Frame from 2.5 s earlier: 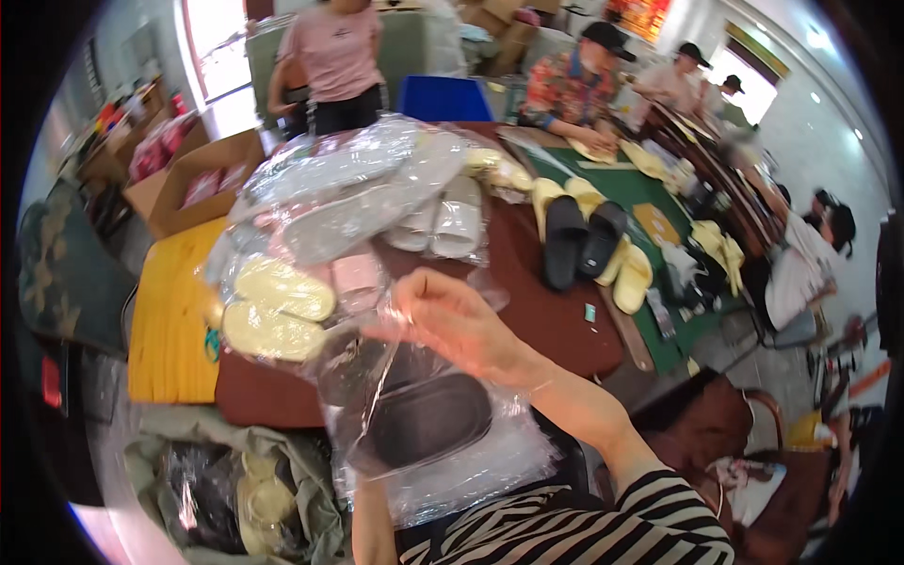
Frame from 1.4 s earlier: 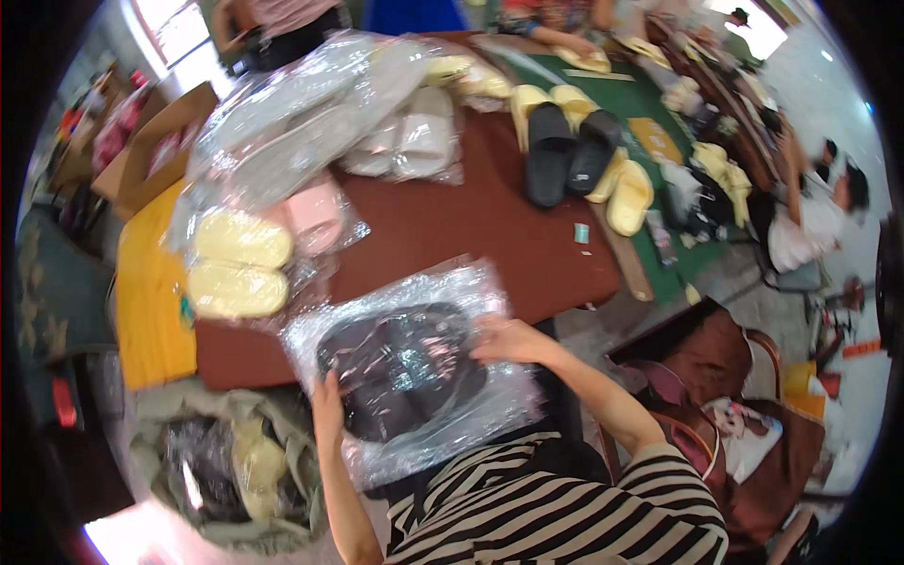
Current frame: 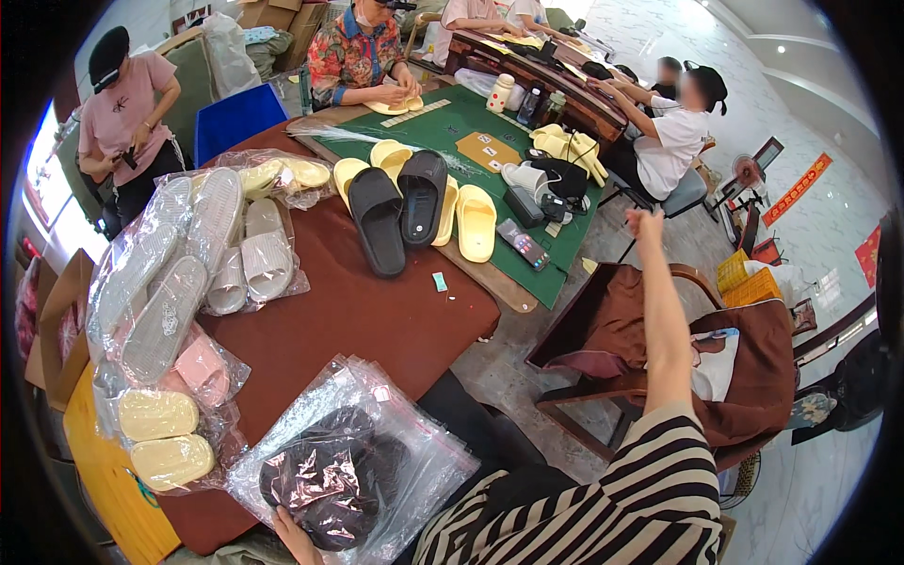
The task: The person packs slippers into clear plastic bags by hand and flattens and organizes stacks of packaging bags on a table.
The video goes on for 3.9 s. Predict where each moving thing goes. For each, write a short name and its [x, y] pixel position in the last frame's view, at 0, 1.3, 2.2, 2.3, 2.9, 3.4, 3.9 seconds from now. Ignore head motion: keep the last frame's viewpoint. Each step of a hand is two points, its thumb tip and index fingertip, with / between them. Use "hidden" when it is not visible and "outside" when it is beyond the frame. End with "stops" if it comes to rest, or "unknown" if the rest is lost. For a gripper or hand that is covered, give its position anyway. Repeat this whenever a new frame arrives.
pair of black slippers: [332, 476] [335, 474] [335, 467] [339, 463] [374, 430] [369, 430] [421, 380]
left hand: [280, 505]/[276, 503] [280, 508]/[285, 505] [294, 493]/[264, 479] [294, 495]/[264, 481] stops
right hand: [641, 206]/[660, 207] [379, 459]/[347, 421] [392, 432]/[384, 414] [395, 426]/[390, 410] [428, 406]/[416, 384] [419, 409]/[403, 391] [480, 370]/[472, 351]

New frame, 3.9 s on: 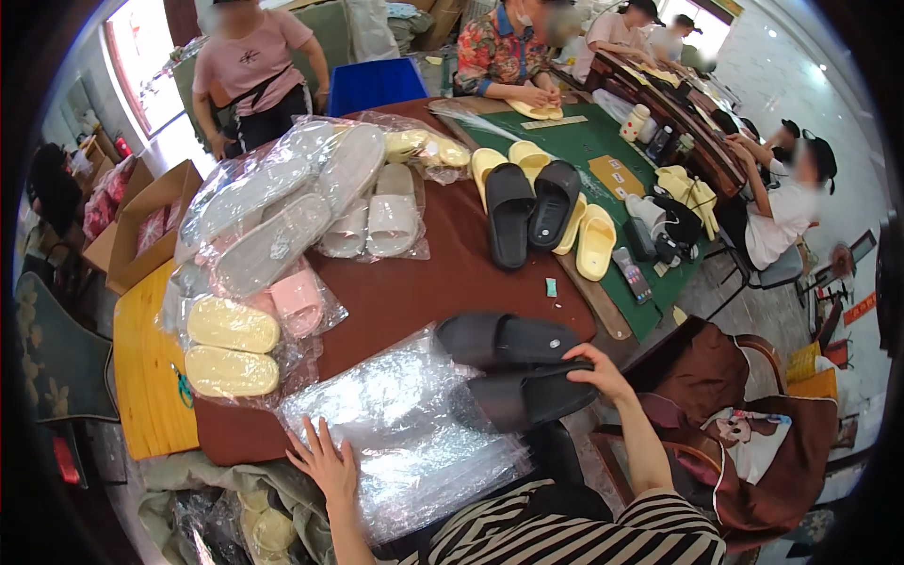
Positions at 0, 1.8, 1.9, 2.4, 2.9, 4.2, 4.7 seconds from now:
pair of black slippers: [516, 370] [556, 217] stops
clear plastic bag: [388, 414] [408, 422] [404, 424] [405, 427] [401, 428] [398, 430] [399, 442]
left hand: [343, 443]/[320, 422] [335, 434]/[323, 413] [330, 434]/[325, 415] [338, 434]/[325, 413] [336, 436]/[323, 416] [324, 437]/[304, 423] [324, 444]/[298, 424]
right hand: [569, 380]/[567, 359] [454, 380]/[433, 369] [397, 482]/[371, 478] [391, 529]/[356, 519] [404, 487]/[383, 469] [383, 372]/[392, 361] [383, 378]/[390, 370]

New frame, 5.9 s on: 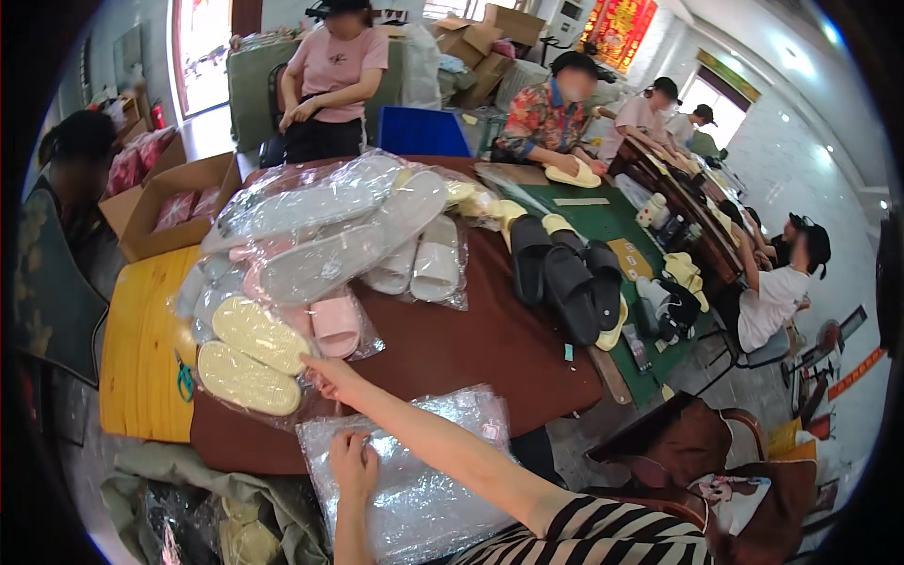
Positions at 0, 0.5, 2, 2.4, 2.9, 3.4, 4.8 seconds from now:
pair of yellow slippers: [256, 356] [246, 333] [401, 480] [406, 474] [404, 476] [409, 475] [420, 460]
clear plastic bag with red-edged label: [260, 359] [250, 333] [412, 479] [429, 467] [423, 472] [421, 470] [422, 453]
left hand: [368, 450]/[366, 438] [361, 437]/[361, 426] [321, 445]/[329, 446] [330, 448]/[318, 429] [340, 454]/[328, 431] [336, 451]/[328, 428] [336, 448]/[312, 424]
right hand: [301, 354]/[312, 365] [298, 338]/[297, 344] [486, 439]/[474, 405] [509, 430]/[497, 426] [477, 463]/[464, 446] [466, 477]/[438, 442] [447, 482]/[426, 450]

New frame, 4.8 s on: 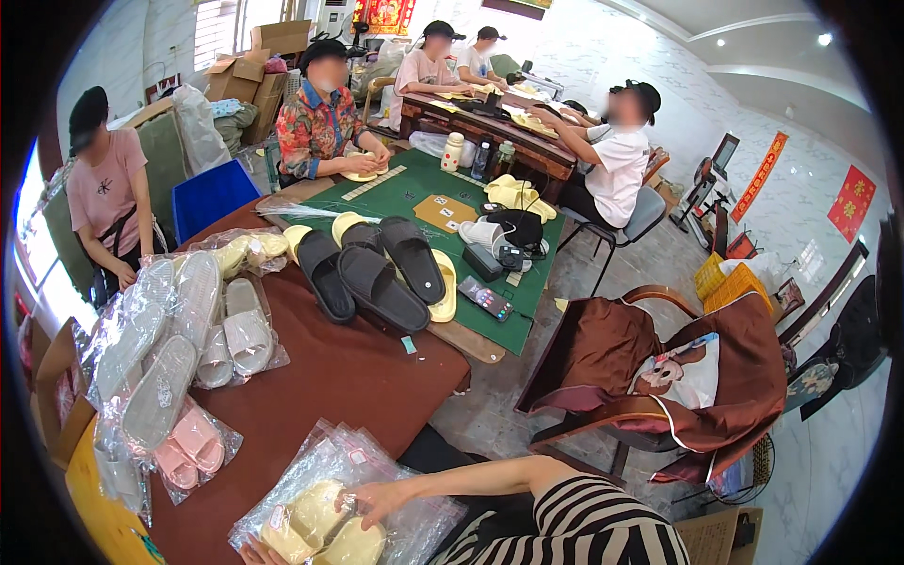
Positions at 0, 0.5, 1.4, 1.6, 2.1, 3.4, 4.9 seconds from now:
pair of yellow slippers: [325, 527] [340, 517] [351, 510] [351, 512] [347, 516] [381, 335] [364, 246]
clear plastic bag with red-edged label: [335, 513] [336, 511] [337, 512] [338, 513] [339, 513] hidden [341, 532]
left hand: [271, 548]/[243, 538] [275, 549]/[254, 537] [279, 559]/[259, 543] [290, 558]/[263, 542] [295, 556]/[262, 541] unknown
right hand: [370, 528]/[335, 510] [382, 504]/[368, 497] [386, 487]/[371, 479] [385, 490]/[372, 481] [388, 502]/[371, 496] [438, 365]/[432, 351] [337, 443]/[321, 427]

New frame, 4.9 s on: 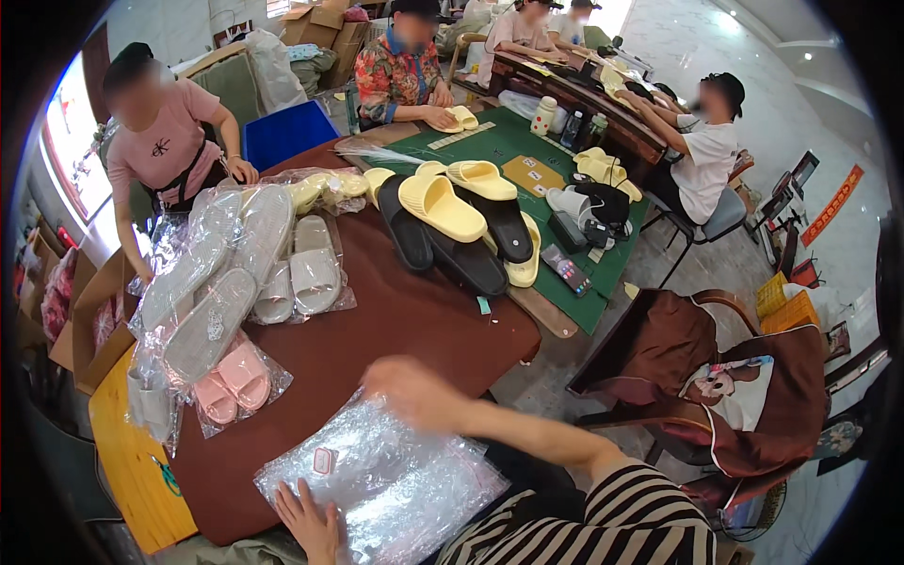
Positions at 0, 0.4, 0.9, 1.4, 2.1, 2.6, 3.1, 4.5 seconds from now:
clear plastic bag with red-edged label: [379, 487] [371, 488] [360, 493] [346, 512] [346, 512] [346, 512] [346, 512] [362, 482]
stack of clear plastic bags: [386, 493] [386, 493] [386, 493] [386, 493] [386, 493] [386, 493] [386, 493] [377, 475]
left hand: [328, 505]/[300, 483] [333, 497]/[312, 480] [317, 496]/[298, 482] [232, 504]/[222, 498] unknown
right hand: [399, 399]/[386, 379] [373, 476]/[339, 466] [372, 470]/[340, 462] [375, 471]/[345, 460] [377, 468]/[349, 456] unknown

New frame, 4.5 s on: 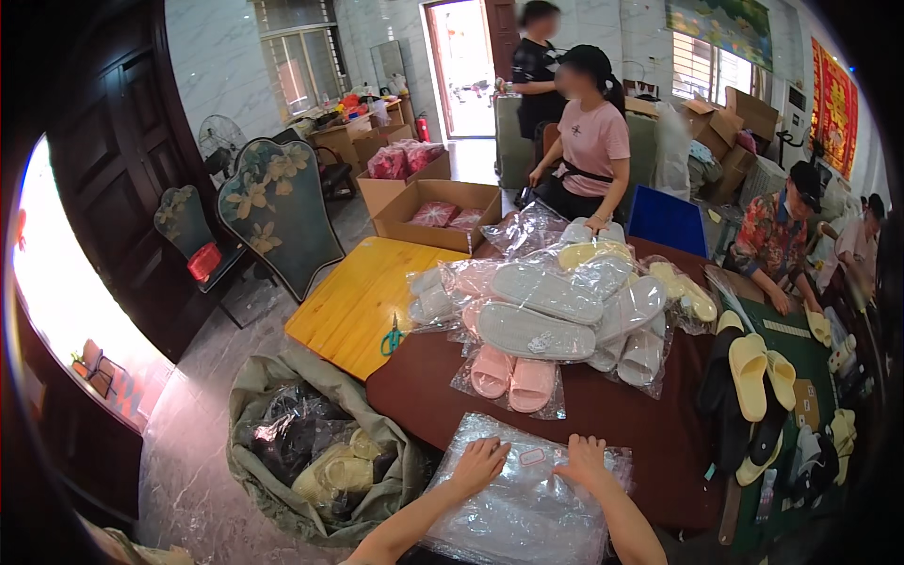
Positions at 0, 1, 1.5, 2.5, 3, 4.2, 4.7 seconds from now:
left hand: [504, 460]/[508, 445] [452, 461]/[438, 450] [443, 475]/[441, 471] [448, 422]/[438, 408] [405, 191]/[387, 155] [243, 317]/[235, 310] [307, 310]/[308, 299]
right hand: [553, 473]/[574, 445] [565, 461]/[573, 449] [564, 459]/[567, 443] [527, 488]/[525, 459] stops

